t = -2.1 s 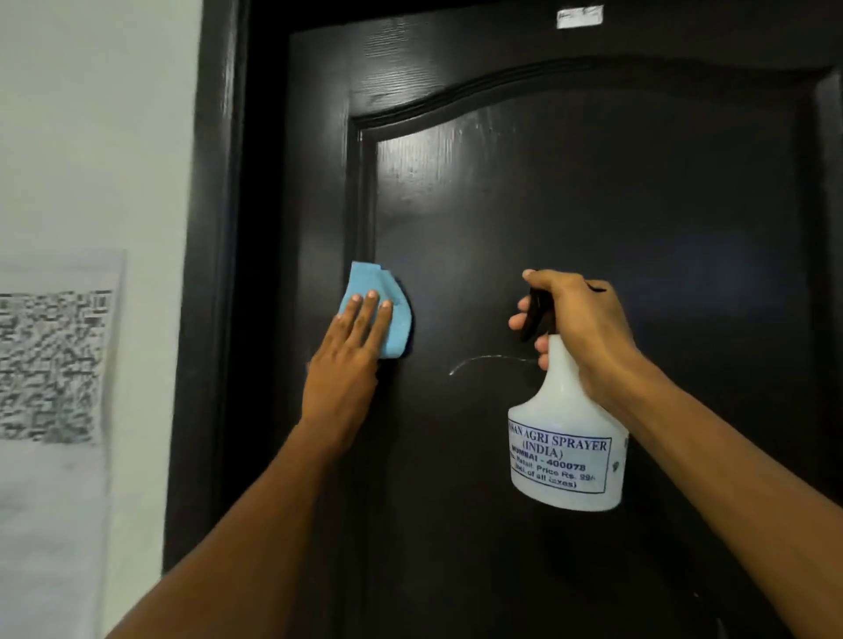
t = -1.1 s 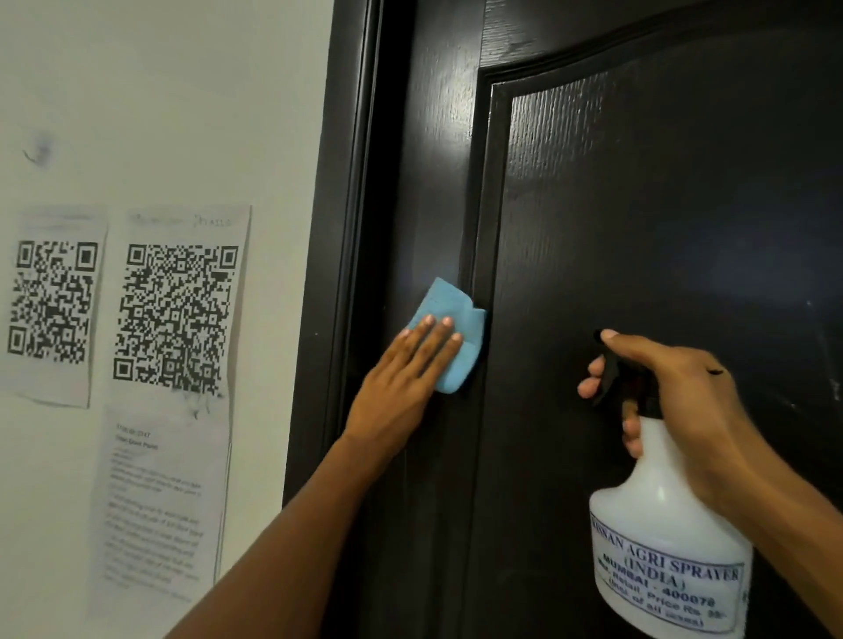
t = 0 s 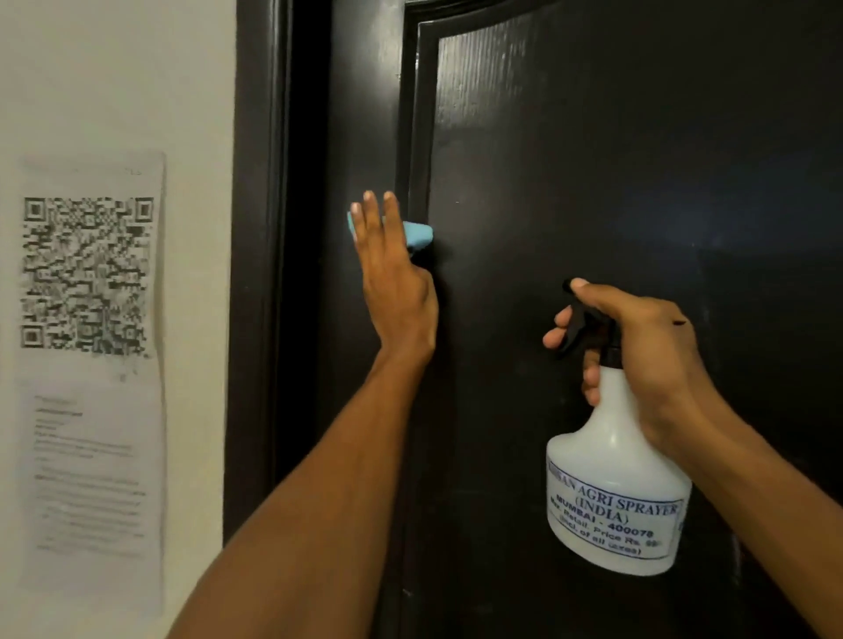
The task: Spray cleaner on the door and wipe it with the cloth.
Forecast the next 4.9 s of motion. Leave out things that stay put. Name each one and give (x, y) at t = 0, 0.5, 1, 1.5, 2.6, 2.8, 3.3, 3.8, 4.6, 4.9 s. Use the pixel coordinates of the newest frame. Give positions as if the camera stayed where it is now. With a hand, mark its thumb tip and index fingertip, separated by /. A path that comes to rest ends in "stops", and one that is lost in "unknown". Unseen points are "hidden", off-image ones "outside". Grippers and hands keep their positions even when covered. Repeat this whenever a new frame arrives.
blue cleaning cloth: (393, 235) (582, 362) (681, 183) (625, 268) (565, 231) (602, 290) (747, 336) (691, 176) outside outside
white spray bottle with black trigger: (616, 451) (759, 491) outside outside outside outside outside outside outside outside
left hand: (397, 275)/(378, 200) (591, 432)/(596, 352) (649, 225)/(687, 132) (622, 336)/(637, 265) (576, 271)/(568, 207) (621, 322)/(617, 260) (760, 386)/(796, 313) (650, 251)/(674, 174) outside outside
right hand: (575, 280)/(555, 317) (715, 313)/(687, 351) outside outside/(832, 370) outside/(806, 359) outside/(824, 371) outside outside outside outside

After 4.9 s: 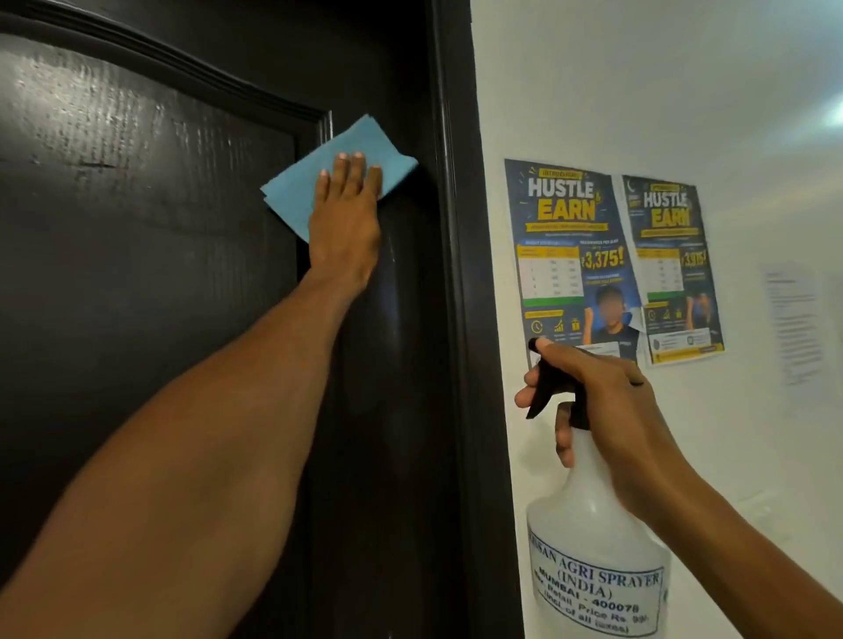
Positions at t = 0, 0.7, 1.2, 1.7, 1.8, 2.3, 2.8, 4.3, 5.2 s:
blue cleaning cloth: (340, 178) (369, 416) (27, 443) (140, 574) (182, 599) (216, 511) (345, 442) (205, 630) outside
white spray bottle with black trigger: (594, 514) (509, 552) (424, 570) outside outside outside (513, 611) outside outside
left hand: (354, 208)/(366, 151) (372, 459)/(408, 411) outside/(81, 434) outside/(171, 544) outside/(212, 571) (238, 508)/(209, 434) (355, 494)/(380, 432) outside outside
right hand: (548, 338)/(526, 382) (463, 367)/(441, 407) (382, 370)/(363, 411) (329, 468)/(310, 510) (344, 480)/(326, 522) (387, 433)/(368, 472) (471, 417)/(451, 456) outside outside

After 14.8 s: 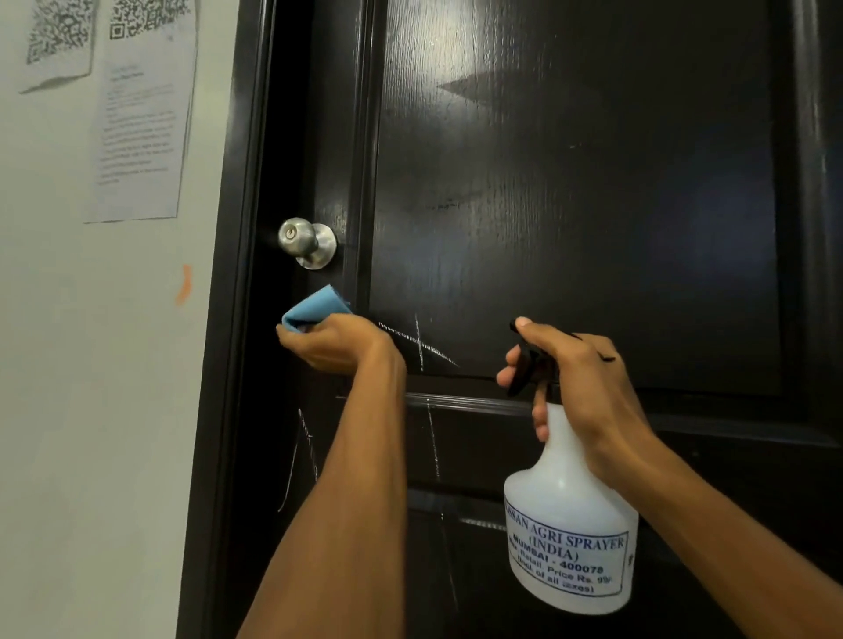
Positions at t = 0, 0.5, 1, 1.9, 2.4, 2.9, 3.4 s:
blue cleaning cloth: (316, 310) (330, 243) (372, 270) (466, 407) (311, 418) (308, 418) (536, 461)
white spray bottle with black trigger: (568, 485) (572, 496) (569, 500) (542, 533) (503, 545) (505, 565) (634, 572)
left hand: (313, 325)/(279, 313) (320, 262)/(315, 275) (360, 307)/(337, 259) (455, 445)/(481, 397) (310, 469)/(311, 408) (347, 434)/(308, 405) (606, 490)/(564, 426)
right hand: (525, 318)/(507, 359) (529, 339)/(513, 378) (526, 350)/(513, 387) (490, 367)/(480, 399) (459, 375)/(445, 415) (460, 394)/(446, 432) (581, 378)/(559, 419)

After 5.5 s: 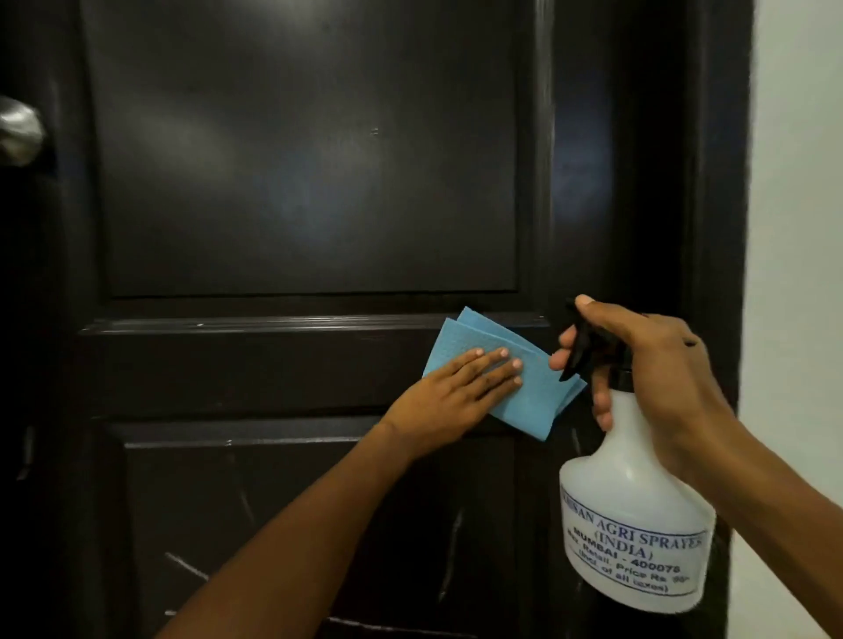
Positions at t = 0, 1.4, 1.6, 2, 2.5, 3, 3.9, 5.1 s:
blue cleaning cloth: (501, 374) hidden hidden (30, 466) (43, 540) (83, 412) (289, 454) (565, 578)
white spray bottle with black trigger: (634, 477) hidden hidden outside outside outside outside outside

